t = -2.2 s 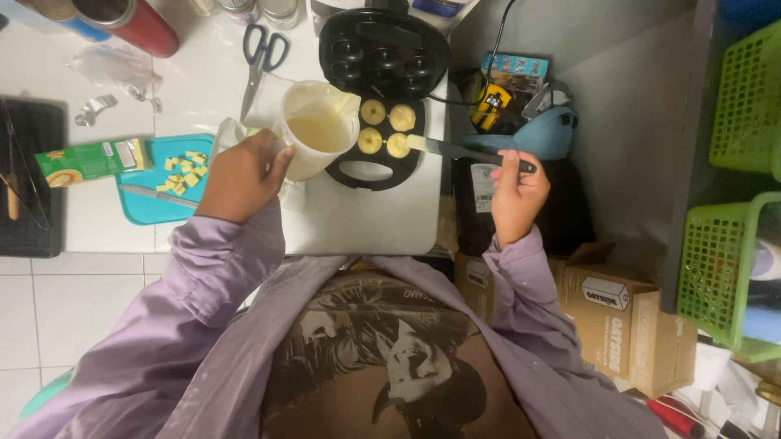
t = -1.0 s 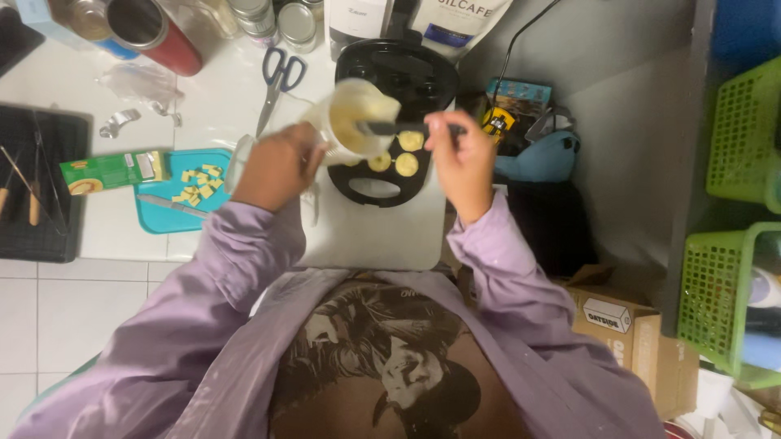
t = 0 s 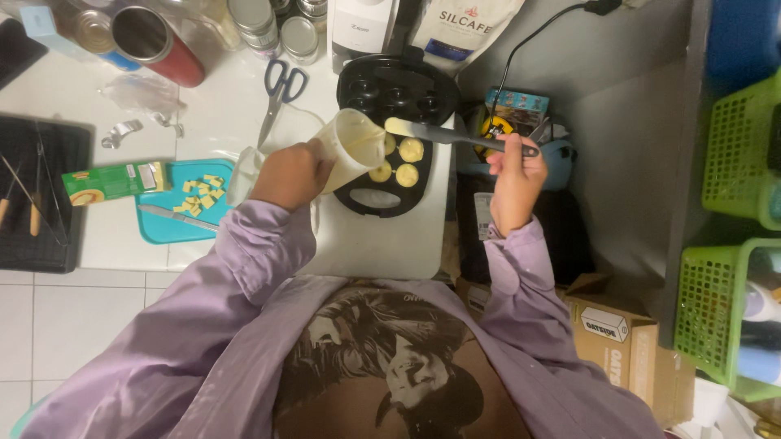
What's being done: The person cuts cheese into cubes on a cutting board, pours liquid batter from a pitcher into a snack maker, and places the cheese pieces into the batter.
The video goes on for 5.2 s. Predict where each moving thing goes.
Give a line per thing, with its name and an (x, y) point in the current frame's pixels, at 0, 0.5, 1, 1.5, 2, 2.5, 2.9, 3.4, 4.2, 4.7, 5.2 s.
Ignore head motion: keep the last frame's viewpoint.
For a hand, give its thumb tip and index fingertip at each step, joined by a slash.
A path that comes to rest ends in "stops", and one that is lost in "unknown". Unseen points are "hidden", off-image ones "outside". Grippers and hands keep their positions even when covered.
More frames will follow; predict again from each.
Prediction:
translucent plastic batter pitcher: (350, 145) (326, 136) (293, 119) (292, 121) (288, 124) (291, 124) (330, 138) (368, 137) (361, 158) (344, 159) (321, 142)
black-handled spatula: (461, 138) (454, 141) (458, 143) (450, 142) (451, 135) (451, 139) (467, 139) (421, 144) (435, 158) (470, 165) (462, 168)
left hand: (330, 162)/(314, 157) (305, 157)/(290, 159) (270, 144)/(258, 151) (272, 146)/(254, 155) (269, 149)/(252, 157) (273, 148)/(256, 156) (319, 158)/(300, 156) (349, 153)/(333, 147) (339, 174)/(322, 172) (321, 175)/(307, 171) (297, 163)/(282, 159)
right hand: (514, 138)/(501, 140) (495, 142)/(484, 144) (499, 142)/(490, 145) (490, 139)/(481, 142) (492, 132)/(484, 134) (491, 137)/(482, 140) (512, 139)/(504, 139) (451, 142)/(446, 140) (481, 151)/(469, 154) (524, 162)/(508, 166) (506, 165)/(493, 168)

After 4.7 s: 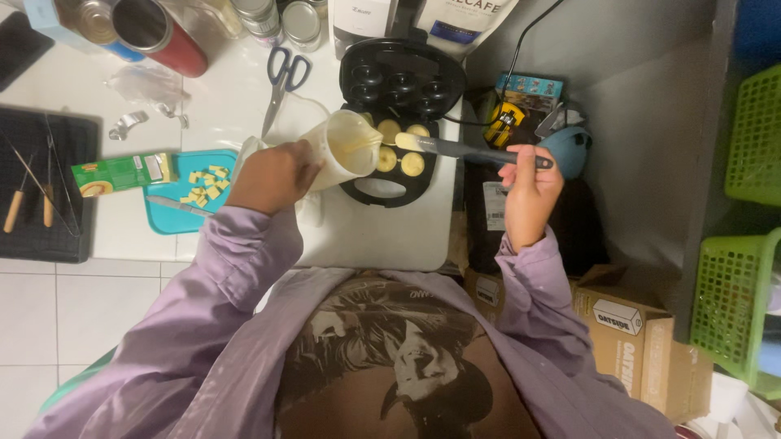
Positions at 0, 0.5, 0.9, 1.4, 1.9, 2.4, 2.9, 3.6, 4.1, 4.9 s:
translucent plastic batter pitcher: (342, 148) (318, 130) (318, 129) (317, 130) (316, 130) (318, 131) (340, 147) (356, 114) (331, 146) (300, 158)
black-handled spatula: (471, 152) (463, 156) (467, 156) (458, 158) (466, 157) (464, 156) (477, 157) (389, 132) (397, 144) (420, 137)
left hand: (319, 164)/(305, 160) (294, 152)/(279, 148) (293, 152)/(279, 147) (292, 153)/(278, 148) (291, 153)/(276, 147) (294, 153)/(278, 151) (323, 168)/(307, 165) (324, 146)/(308, 136) (308, 166)/(294, 162) (282, 174)/(268, 178)
right hand: (527, 148)/(510, 153) (509, 152)/(495, 155) (515, 152)/(501, 155) (504, 153)/(491, 156) (513, 152)/(500, 154) (510, 151)/(497, 153) (533, 154)/(517, 157) (404, 130)/(404, 125) (437, 130)/(426, 134) (465, 126)/(453, 131)

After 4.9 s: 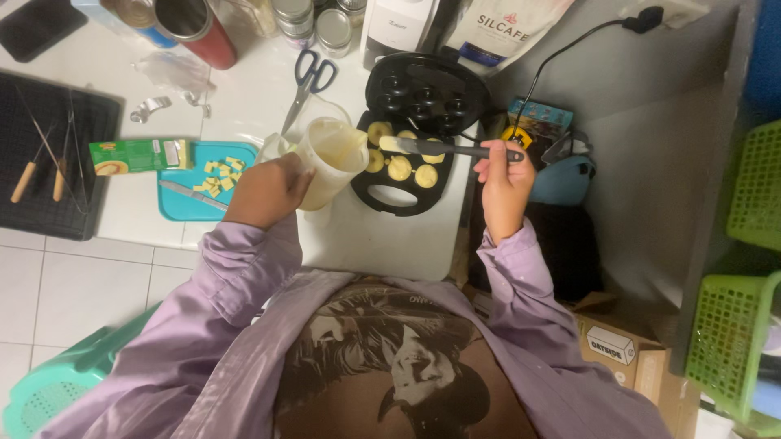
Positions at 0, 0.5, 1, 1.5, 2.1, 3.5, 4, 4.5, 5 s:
translucent plastic batter pitcher: (330, 159) (313, 139) (312, 139) (313, 138) (312, 137) stops
black-handled spatula: (451, 149) (440, 152) (448, 151) (442, 158) (444, 160) (444, 155) (437, 152) (428, 152) (435, 152)
left hand: (311, 172)/(295, 174) (293, 158)/(278, 159) (292, 158)/(278, 156) (292, 157)/(276, 158) (291, 156)/(277, 153) (290, 157)/(275, 158) stops
right hand: (497, 143)/(484, 146) (482, 147)/(472, 151) (490, 147)/(478, 150) (484, 153)/(474, 156) (482, 154)/(473, 157) (479, 153)/(472, 153) (472, 149)/(465, 151) (462, 148)/(454, 149) (468, 147)/(462, 149)

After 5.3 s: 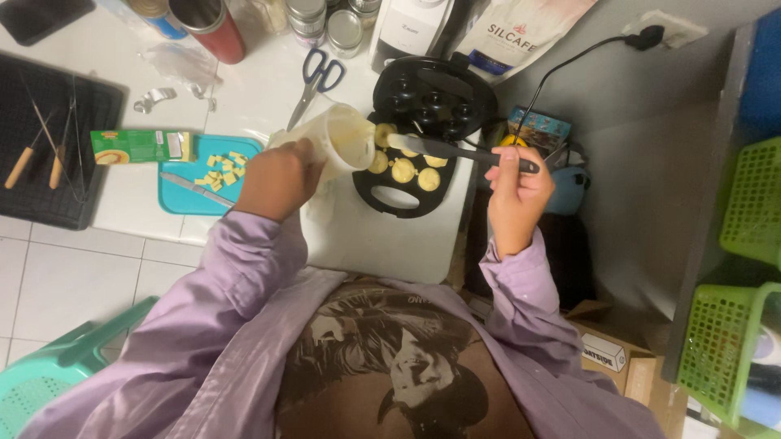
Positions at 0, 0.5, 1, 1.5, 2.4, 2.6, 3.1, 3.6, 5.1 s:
translucent plastic batter pitcher: (336, 141) (376, 125) (374, 126) (345, 127) (329, 111) (329, 111) (326, 113) (324, 114) (372, 115)
black-handled spatula: (463, 152) (403, 147) (443, 140) (472, 134) (463, 139) (460, 141) (449, 137) (451, 133) (376, 131)
left hand: (320, 161)/(303, 157) (352, 152)/(332, 144) (352, 147)/(332, 142) (326, 147)/(307, 143) (304, 137)/(285, 136) (304, 137)/(284, 138) (302, 138)/(283, 137) (299, 138)/(282, 136) (341, 143)/(325, 139)
right hand: (507, 152)/(496, 152) (419, 145)/(415, 144) (481, 133)/(470, 136) (525, 132)/(509, 135) (506, 136)/(495, 138) (502, 138)/(492, 140) (490, 133)/(480, 136) (492, 129)/(483, 131) (391, 133)/(391, 129)

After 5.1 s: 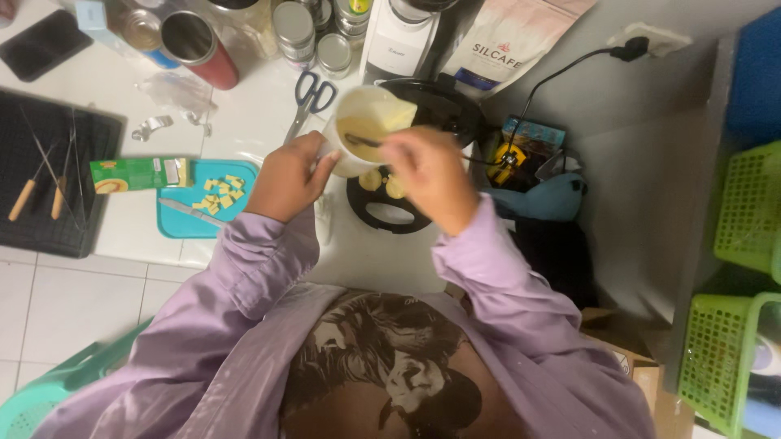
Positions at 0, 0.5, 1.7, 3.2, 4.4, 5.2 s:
translucent plastic batter pitcher: (366, 128) (265, 90) (251, 101) stops
black-handled spatula: (369, 143) (270, 114) (264, 116) stops
black snack maker with hinged lid: (408, 152) (412, 154) (403, 181) (411, 172) stops
green cheese box: (140, 174) (140, 174) (140, 174) (140, 174) (140, 174) (94, 183)
crumpled white tissue: (317, 222) (317, 222) (317, 222) (317, 222) (301, 218) (173, 204)
left hand: (337, 156)/(322, 152) (240, 124)/(234, 128) (345, 232)/(340, 237) (302, 255)/(315, 267) (171, 213)/(163, 185) (85, 206)/(95, 164)
right hand: (384, 145)/(384, 141) (470, 92)/(470, 62) (382, 238)/(384, 225) (336, 240)/(336, 218) (325, 219)/(335, 220) (130, 224)/(145, 181)

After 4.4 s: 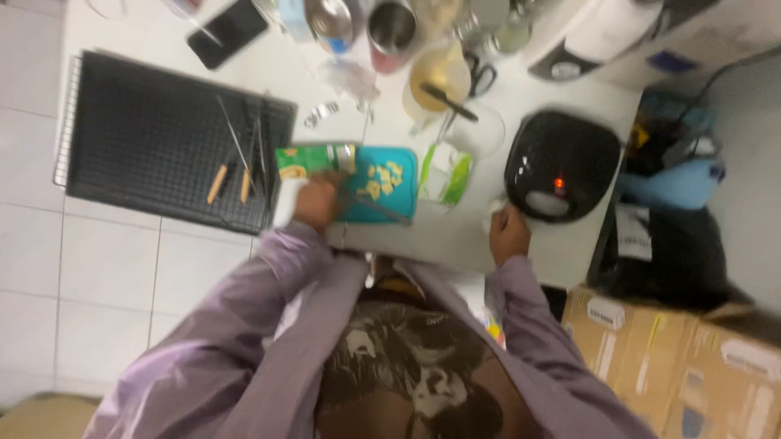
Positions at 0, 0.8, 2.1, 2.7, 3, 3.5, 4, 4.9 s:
green cheese box: (316, 160) (313, 173) (284, 203) (266, 174) (269, 173) (270, 174) (272, 175) (272, 195)
crumpled white tissue: (495, 215) (457, 210) stops
left hand: (353, 201)/(346, 173) (301, 194)/(313, 155) (285, 238)/(304, 184) (284, 205)/(287, 160) (297, 203)/(293, 153) (301, 204)/(295, 153) (302, 204)/(296, 156) (271, 232)/(299, 186)
right hand: (493, 213)/(501, 214) (355, 216)/(376, 176) (311, 238)/(328, 162) (332, 194)/(333, 180) (323, 181)/(337, 168) (320, 177)/(334, 162) (323, 167)/(334, 164) (321, 215)/(313, 201)

